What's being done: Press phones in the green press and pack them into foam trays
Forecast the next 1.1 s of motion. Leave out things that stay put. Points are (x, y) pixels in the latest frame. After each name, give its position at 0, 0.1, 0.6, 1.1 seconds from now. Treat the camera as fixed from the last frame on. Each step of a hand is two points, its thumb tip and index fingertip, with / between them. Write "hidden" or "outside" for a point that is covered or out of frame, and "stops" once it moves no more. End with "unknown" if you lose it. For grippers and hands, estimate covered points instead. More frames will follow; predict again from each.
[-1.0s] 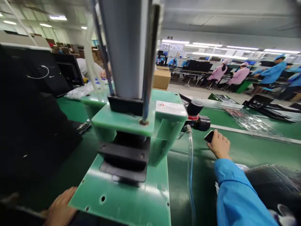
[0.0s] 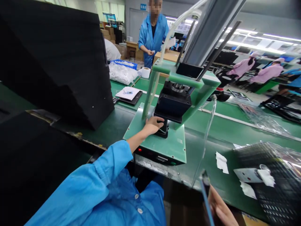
black phone with yellow tab: (161, 126) (158, 126) (102, 165) (104, 144)
black phone with yellow tab: (207, 200) (197, 193) (164, 124) (160, 121)
left hand: (162, 124)/(163, 122) (155, 127)/(159, 124) (94, 170)/(96, 165) (99, 149)/(105, 140)
right hand: (213, 205)/(205, 181) (206, 193)/(195, 175) (164, 123)/(166, 122) (161, 121)/(164, 124)

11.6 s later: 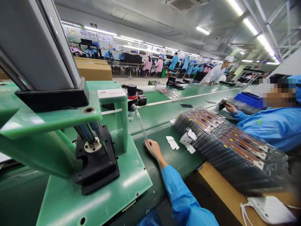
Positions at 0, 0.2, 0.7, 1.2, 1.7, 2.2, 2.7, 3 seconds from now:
right hand: (146, 143)/(143, 143) (146, 143)/(143, 143) (151, 141)/(149, 139) (157, 142)/(158, 137) (148, 145)/(148, 139) (150, 141)/(150, 137) (147, 145)/(147, 139) (149, 139)/(150, 136)

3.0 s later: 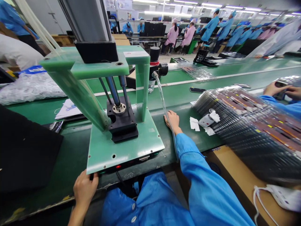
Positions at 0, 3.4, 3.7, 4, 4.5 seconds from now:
black phone with yellow tab: hidden (122, 127) (118, 132) (94, 208) (50, 216)
black phone with yellow tab: (198, 90) hidden (176, 157) (123, 142) (109, 131)
left hand: (94, 171)/(94, 172) (131, 136)/(124, 127) (121, 139)/(125, 133) outside/(85, 221) outside/(64, 210)

